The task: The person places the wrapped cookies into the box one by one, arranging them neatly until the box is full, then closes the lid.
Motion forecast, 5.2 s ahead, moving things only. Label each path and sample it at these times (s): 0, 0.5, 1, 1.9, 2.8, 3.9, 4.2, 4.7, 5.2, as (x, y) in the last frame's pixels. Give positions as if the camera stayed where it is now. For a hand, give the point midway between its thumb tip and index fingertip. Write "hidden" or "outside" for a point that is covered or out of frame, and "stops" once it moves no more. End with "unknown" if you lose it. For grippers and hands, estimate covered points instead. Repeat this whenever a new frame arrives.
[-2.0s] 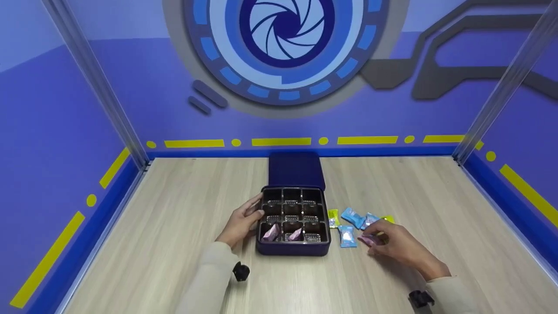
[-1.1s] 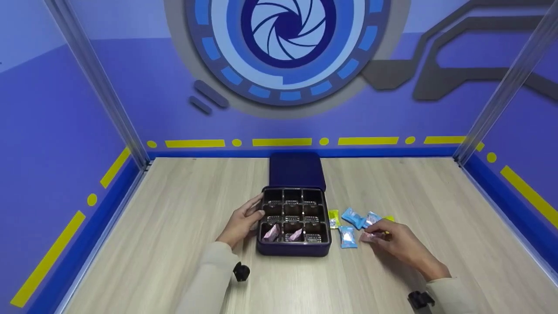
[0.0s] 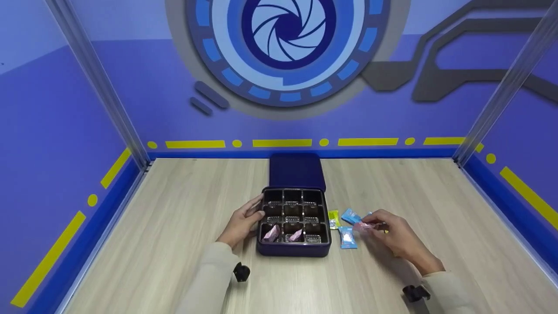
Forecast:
pink wrapped cookie: (364, 227) (357, 221) (348, 217) (331, 220) (319, 230) (316, 232) stops
right hand: (368, 229) (361, 224) (350, 220) (332, 224) (321, 233) stops

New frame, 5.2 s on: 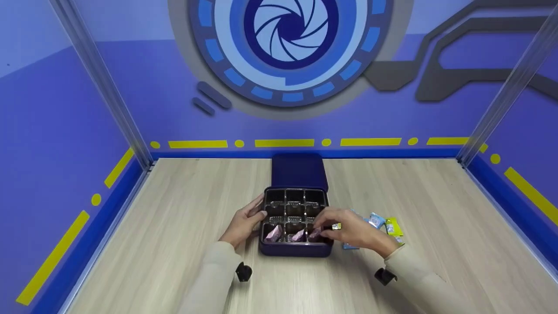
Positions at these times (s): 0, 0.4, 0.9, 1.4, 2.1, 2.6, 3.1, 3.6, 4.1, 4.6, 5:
yellow wrapped cookie: (336, 220) (336, 220) (336, 220) (336, 220) (336, 220) (337, 219) (339, 215) (340, 211) stops
right hand: (321, 234) (329, 224) (337, 215) (342, 210) (339, 219) (337, 224) (338, 217) (340, 213) (343, 213) stops

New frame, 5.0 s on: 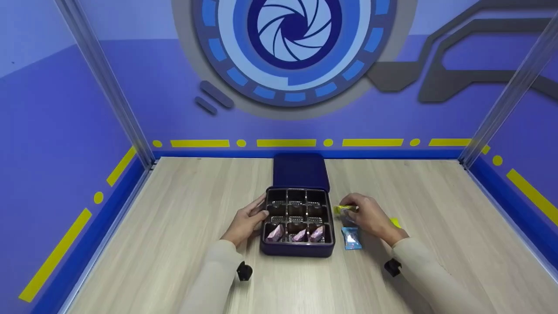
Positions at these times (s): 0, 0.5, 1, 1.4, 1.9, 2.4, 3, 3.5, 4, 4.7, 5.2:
yellow wrapped cookie: (344, 208) (340, 200) (335, 194) (323, 195) (304, 200) (290, 204) (280, 208) (277, 211) stops
right hand: (346, 212) (342, 203) (336, 199) (324, 199) (307, 202) (293, 207) (282, 211) stops

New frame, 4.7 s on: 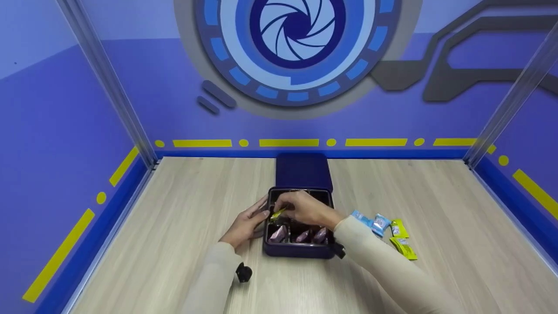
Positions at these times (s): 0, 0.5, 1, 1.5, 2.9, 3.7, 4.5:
right hand: (282, 216) (283, 215) (290, 208) (305, 204) (360, 205) (380, 206) (390, 215)

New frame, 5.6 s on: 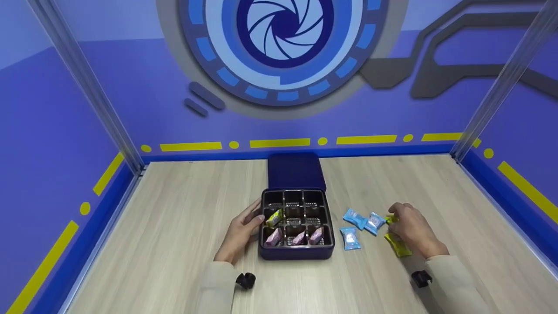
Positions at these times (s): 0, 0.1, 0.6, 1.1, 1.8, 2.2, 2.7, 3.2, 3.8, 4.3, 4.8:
yellow wrapped cookie: (392, 220) (392, 219) (397, 215) (396, 213) (386, 205) (378, 202) (367, 200) (354, 199) (336, 198) (327, 200) (320, 202)
right hand: (393, 223) (393, 223) (397, 219) (396, 215) (387, 207) (380, 204) (369, 203) (354, 202) (336, 202) (328, 202) (321, 205)

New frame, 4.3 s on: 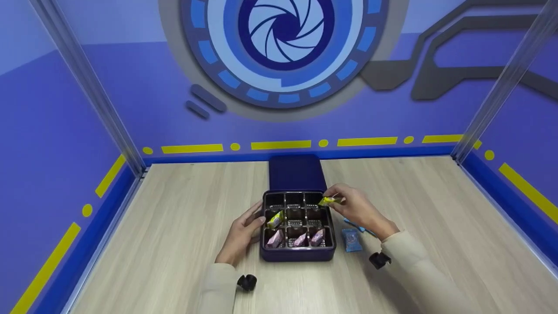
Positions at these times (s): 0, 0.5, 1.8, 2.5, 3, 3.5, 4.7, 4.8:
yellow wrapped cookie: (328, 201) (321, 203) (298, 212) (294, 216) stops
right hand: (329, 204) (322, 207) (300, 214) (296, 216) (295, 219) (295, 220) (320, 214) (323, 214)

